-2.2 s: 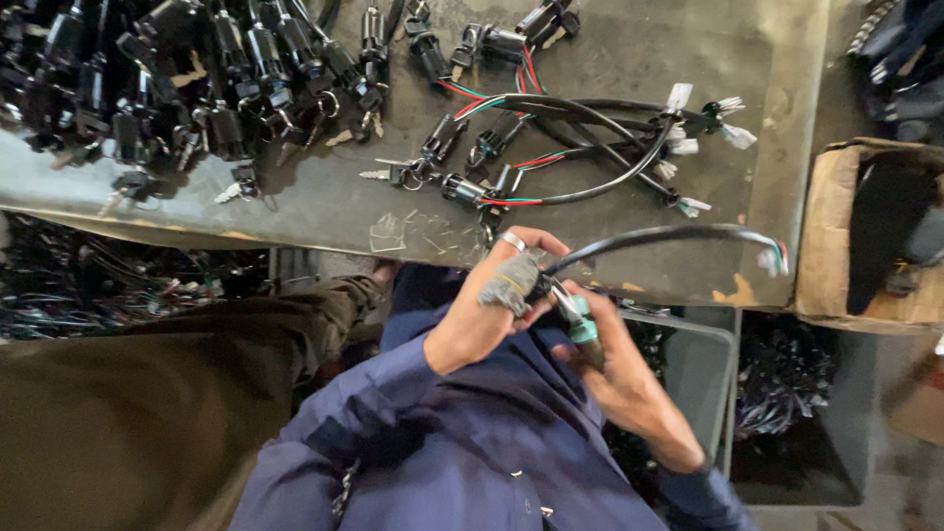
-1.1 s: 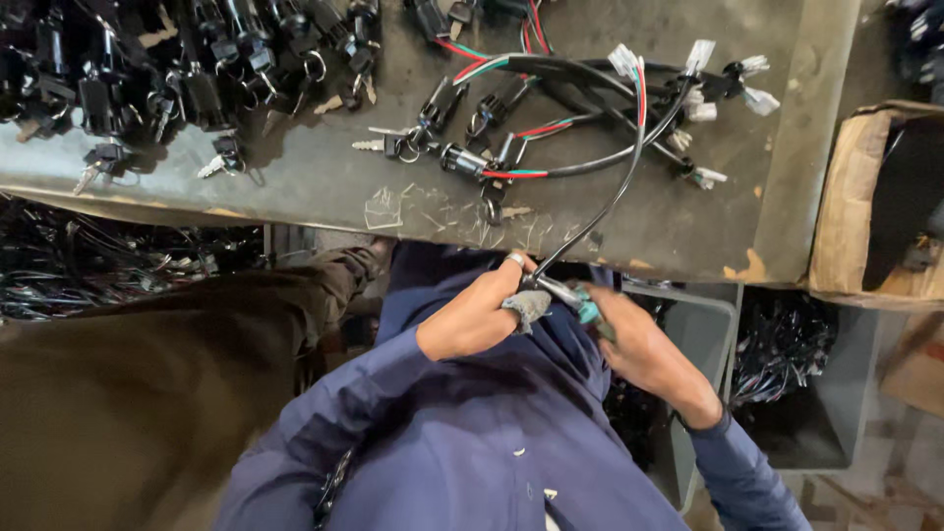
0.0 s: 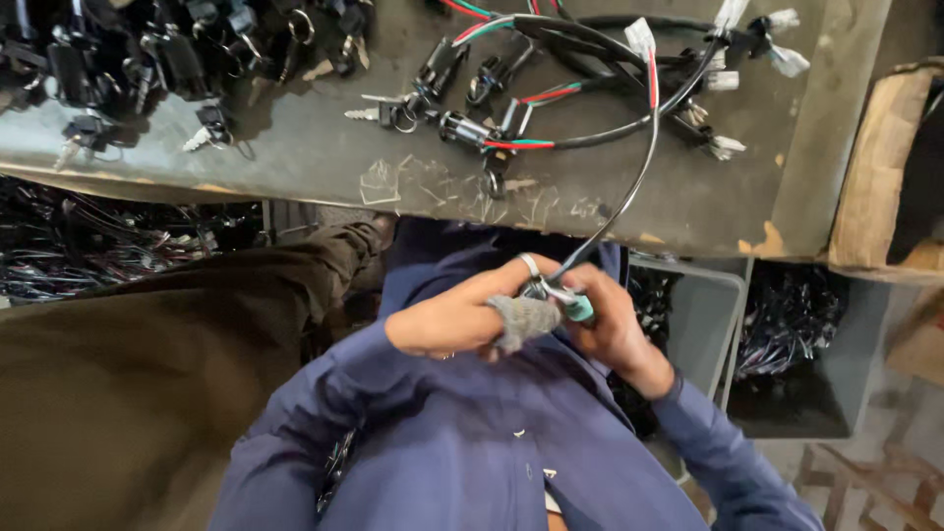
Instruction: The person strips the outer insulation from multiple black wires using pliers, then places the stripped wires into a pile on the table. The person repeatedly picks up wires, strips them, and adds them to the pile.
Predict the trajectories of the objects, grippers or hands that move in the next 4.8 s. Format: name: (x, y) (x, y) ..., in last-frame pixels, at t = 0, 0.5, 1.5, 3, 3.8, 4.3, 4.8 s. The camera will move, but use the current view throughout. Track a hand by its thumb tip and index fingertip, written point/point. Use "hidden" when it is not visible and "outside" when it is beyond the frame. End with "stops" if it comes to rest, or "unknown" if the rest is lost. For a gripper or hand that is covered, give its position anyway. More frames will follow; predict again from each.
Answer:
teal-handled needle-nose pliers: (575, 305) (580, 309) hidden (634, 142) stops
ignition switch with black cable: (612, 221) (549, 191) hidden hidden hidden hidden hidden
ignition switch with black cable: (543, 24) (543, 24) (627, 94) (669, 302) (643, 268) (656, 246) (667, 254)
ignition switch with black cable: (578, 142) (578, 142) (587, 247) hidden hidden hidden hidden
left hand: (542, 315)/(558, 292) (491, 264)/(478, 238) (529, 164)/(564, 112) (595, 315)/(601, 291) (563, 312)/(581, 290) (554, 282)/(560, 238) (566, 294)/(595, 242)
right hand: (552, 302)/(561, 283) (566, 315)/(578, 292) (677, 89)/(609, 65) outside/(891, 192) (754, 193)/(687, 212) (593, 269)/(594, 252) (592, 280)/(619, 232)

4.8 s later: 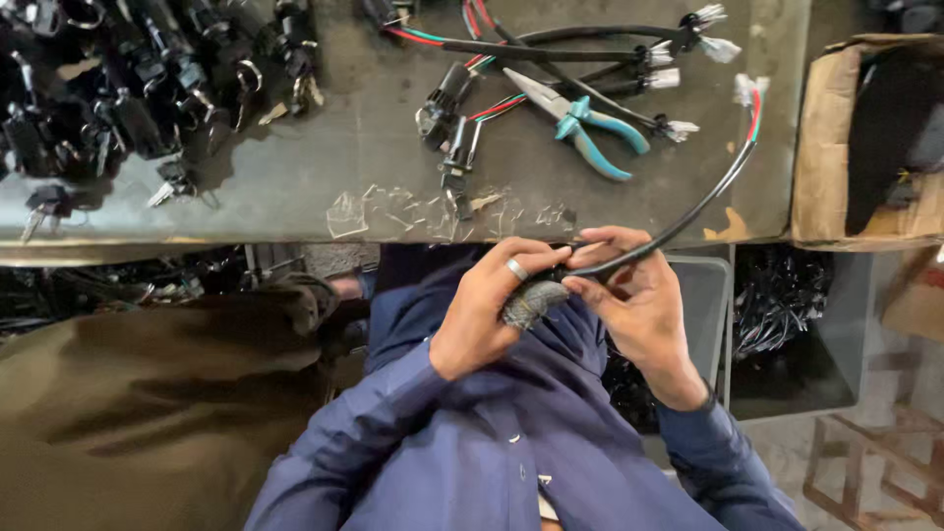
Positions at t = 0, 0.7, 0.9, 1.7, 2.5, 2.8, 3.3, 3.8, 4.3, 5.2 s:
teal-handled needle-nose pliers: (574, 118) (574, 118) (574, 118) (574, 118) (559, 338) (569, 319) (557, 322) (552, 315) (545, 327) (536, 325)
ignition switch with black cable: (637, 254) (565, 214) (573, 228) (566, 206) (576, 246) (576, 257) (518, 216) (530, 217) stops
left hand: (547, 301)/(568, 248) (514, 270)/(521, 210) (525, 284)/(523, 226) (513, 265)/(520, 256) (493, 271)/(528, 272) (510, 305)/(519, 274) (488, 319)/(498, 276) (491, 319)/(499, 286) (498, 313)/(493, 300) (470, 322)/(476, 266)
right hand: (572, 284)/(594, 235) (546, 292)/(532, 259) (530, 311)/(521, 265) (553, 247)/(583, 206) (543, 361)/(540, 310) (561, 324)/(554, 289) (567, 346)/(550, 296) (566, 334)/(550, 294) (555, 344)/(540, 307) (542, 334)/(543, 321)

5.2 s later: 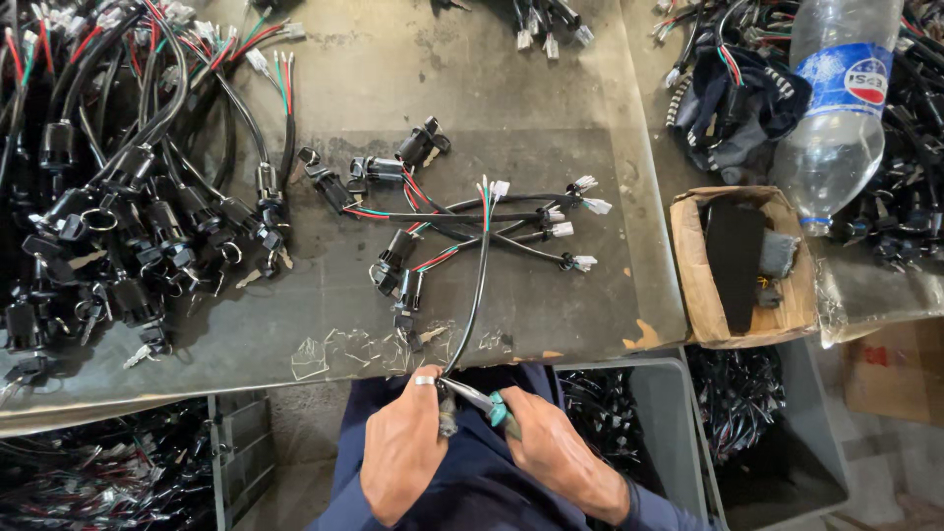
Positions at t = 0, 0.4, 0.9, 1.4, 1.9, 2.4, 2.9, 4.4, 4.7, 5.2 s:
teal-handled needle-nose pliers: (494, 409) (492, 408) (493, 411) (523, 380) (516, 381) (471, 302) (495, 259) stops
ignition switch with black cable: (474, 313) (480, 308) (487, 321) (516, 321) (429, 290) hidden hidden hidden hidden hidden
ignition switch with black cable: (417, 217) (417, 217) (417, 217) (417, 217) (417, 217) (380, 216) (572, 314) (553, 359) (577, 379) (536, 326)
left hand: (437, 420)/(433, 365) (435, 411)/(434, 366) (457, 413)/(460, 355) (482, 417)/(489, 347) (417, 385)/(398, 366) (302, 222)/(330, 195) (514, 387)/(518, 370) (534, 412)/(537, 381) (533, 418)/(539, 394) (492, 414)/(496, 395)
right hand: (508, 418)/(506, 405) (495, 430)/(496, 408) (498, 427)/(489, 401) (508, 386)/(500, 360) (505, 395)/(510, 374) (502, 326)/(488, 290) (701, 194)/(667, 251) (615, 324)/(577, 339) (700, 312)/(672, 339) (514, 382)/(496, 367)

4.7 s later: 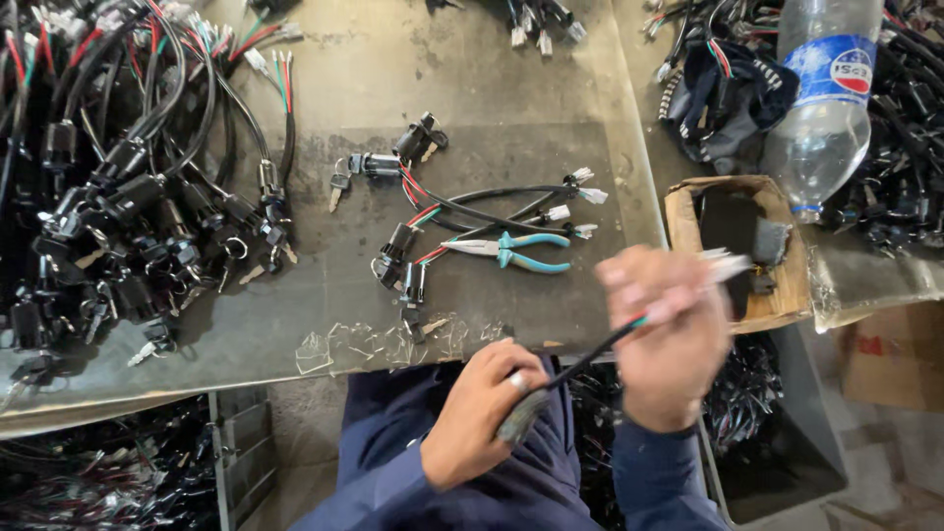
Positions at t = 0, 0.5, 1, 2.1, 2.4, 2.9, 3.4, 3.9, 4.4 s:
teal-handled needle-nose pliers: (504, 251) (504, 251) (504, 251) (504, 251) (504, 251) (504, 251) (502, 244) (514, 374) (511, 343)
ignition switch with black cable: (583, 363) (542, 314) (561, 370) (529, 298) (559, 345) (554, 352) (497, 276) (520, 307) (544, 335)
left hand: (540, 403)/(545, 378) (499, 401)/(502, 383) (490, 418)/(496, 365) (483, 362)/(481, 329) (514, 380)/(514, 349) (497, 364)/(512, 343) (469, 337)/(463, 327) (450, 335)/(472, 332) (478, 367)/(481, 339)
right hand: (703, 291)/(676, 319) (520, 368)/(502, 354) (508, 386)/(513, 376) (502, 391)/(488, 354) (523, 392)/(510, 372) (505, 391)/(502, 370) (513, 277)/(530, 234) (522, 418)/(511, 368) (542, 360)/(508, 318)

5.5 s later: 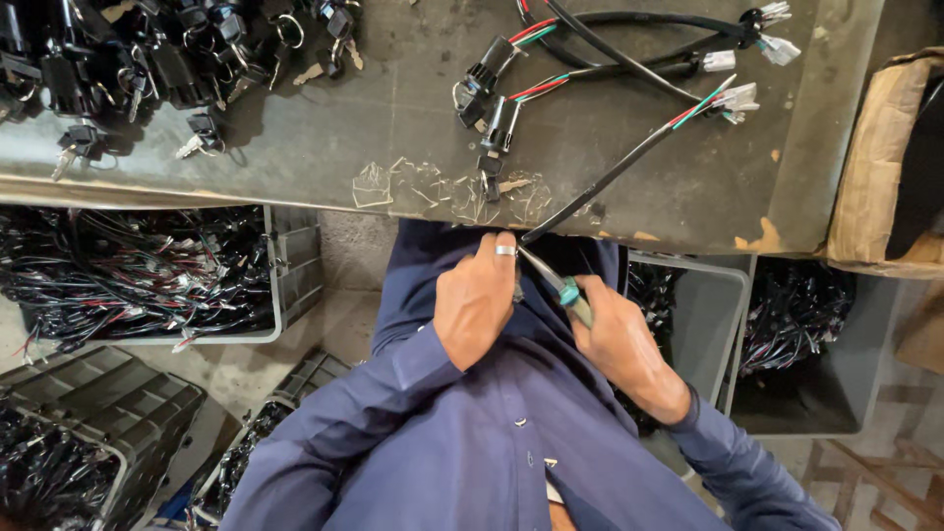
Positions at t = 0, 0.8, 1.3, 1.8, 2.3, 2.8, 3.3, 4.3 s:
teal-handled needle-nose pliers: (568, 294) (613, 295) (624, 198) (831, 145) stops
ignition switch with black cable: (590, 192) (482, 116) hidden hidden hidden hidden hidden hidden
ignition switch with black cable: (590, 37) (590, 37) (588, 36) (672, 207) (699, 282) (654, 229) (654, 302) (654, 275)
left hand: (504, 270)/(506, 238) (380, 215)/(387, 207) outside (573, 284)/(588, 260) (609, 343)/(637, 321) (545, 301)/(568, 289) (545, 328)/(568, 287) (551, 321)/(568, 271)
right hand: (570, 306)/(577, 280) (599, 307)/(592, 266) (626, 234)/(636, 183) (927, 55)/(834, 19) outside/(880, 222) (610, 287)/(598, 280) (567, 318)/(573, 298) (568, 304)/(580, 286)

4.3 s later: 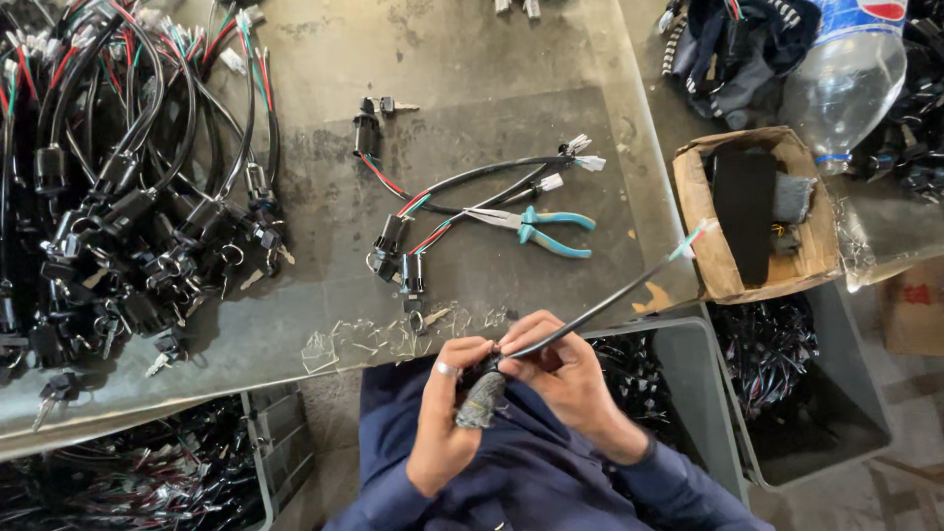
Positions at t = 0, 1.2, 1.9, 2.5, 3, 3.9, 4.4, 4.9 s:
teal-handled needle-nose pliers: (527, 224) (527, 224) (552, 279) (500, 351) (495, 356) (487, 371) (469, 388) (496, 382)
ignition switch with black cable: (568, 327) (546, 324) (481, 248) (561, 328) (489, 270) (499, 279) (501, 281) (510, 282)
left hand: (496, 395)/(489, 348) (517, 390)/(514, 360) (438, 302)/(450, 301) (495, 349)/(508, 333) (486, 362)/(478, 345) (452, 378)/(444, 342) (454, 391)/(444, 343) (475, 389)/(475, 346)
right hand: (501, 375)/(506, 357) (513, 394)/(507, 377) (562, 290)/(582, 265) (543, 346)/(528, 322) (550, 366)/(527, 334) (524, 379)/(524, 361) (503, 413)/(495, 369) (518, 383)/(508, 363)

